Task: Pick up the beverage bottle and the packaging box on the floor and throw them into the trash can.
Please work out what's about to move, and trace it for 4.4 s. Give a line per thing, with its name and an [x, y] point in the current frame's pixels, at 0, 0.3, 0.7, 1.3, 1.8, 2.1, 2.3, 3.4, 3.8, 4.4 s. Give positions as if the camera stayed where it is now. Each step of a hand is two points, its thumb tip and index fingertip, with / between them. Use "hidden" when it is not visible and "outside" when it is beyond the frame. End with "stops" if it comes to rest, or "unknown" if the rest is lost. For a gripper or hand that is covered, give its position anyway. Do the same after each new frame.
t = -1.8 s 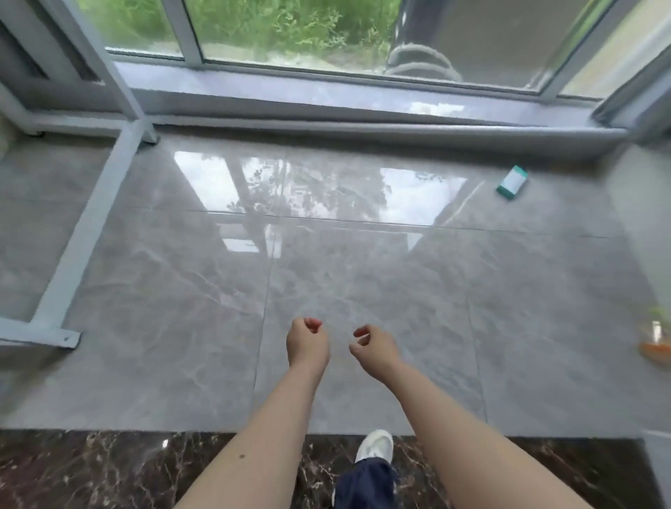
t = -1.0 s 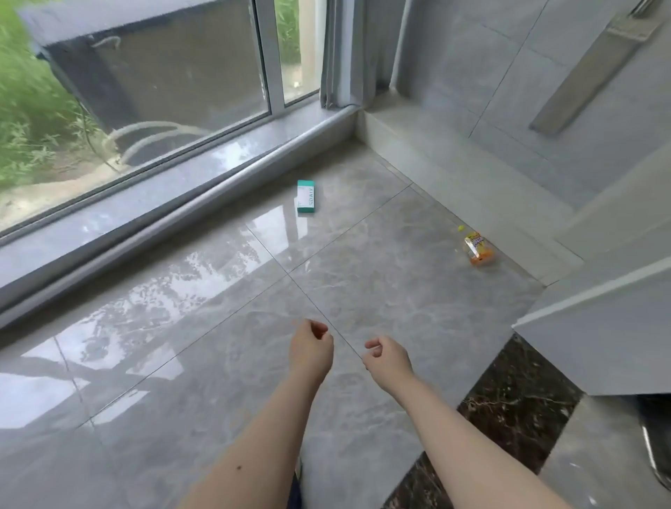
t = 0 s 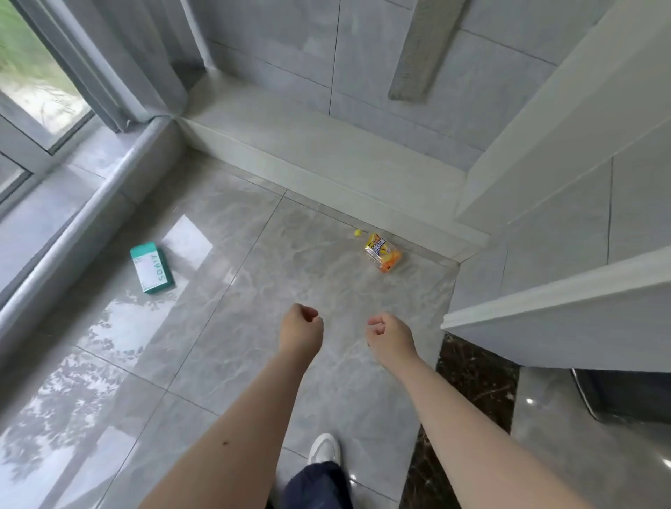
iced tea bottle with yellow label: [381, 252] [381, 252] [381, 252] [378, 248] [369, 259] [355, 254] [334, 243] [191, 227] [171, 227] [184, 241]
left hand: [312, 319]/[315, 315] [344, 258]/[346, 256] [359, 226]/[360, 224] [363, 245]/[359, 247] [366, 247]/[368, 260] [346, 237]/[347, 250] [323, 227]/[327, 242] [155, 214]/[171, 227] [118, 228]/[137, 236] [158, 258]/[135, 258]
right hand: [373, 328]/[369, 321] [388, 272]/[385, 268] [392, 241]/[391, 241] [383, 248]/[392, 240] [381, 239]/[382, 242] [363, 233]/[364, 236] [336, 221]/[340, 223] [166, 206]/[189, 207] [142, 205]/[166, 206] [163, 233]/[181, 221]

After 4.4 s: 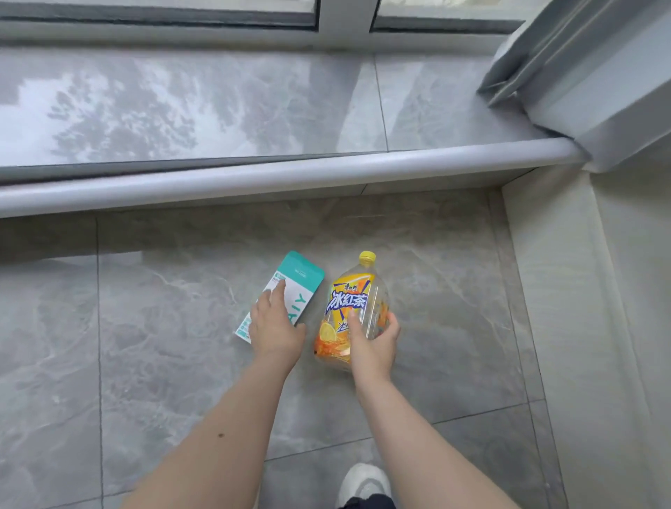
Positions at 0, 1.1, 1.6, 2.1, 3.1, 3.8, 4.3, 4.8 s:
iced tea bottle with yellow label: [350, 312] [360, 280] hidden hidden hidden hidden hidden hidden
teal and white packaging box: [281, 300] [282, 279] outside hidden hidden hidden hidden hidden
left hand: [300, 321]/[276, 280] [301, 290]/[240, 228] unknown
right hand: [350, 312]/[385, 308] [357, 288]/[405, 272] unknown

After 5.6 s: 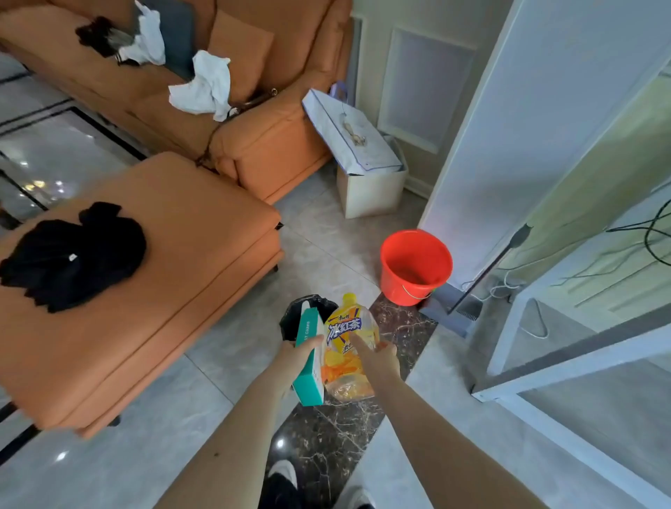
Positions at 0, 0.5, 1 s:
iced tea bottle with yellow label: [349, 349] [333, 327] [321, 324]
teal and white packaging box: [309, 355] [303, 328] [300, 321]
left hand: [320, 335]/[303, 347] [308, 309]/[298, 322] [305, 311]/[296, 317]
right hand: [350, 331]/[381, 340] [335, 307]/[355, 327] [330, 305]/[334, 326]

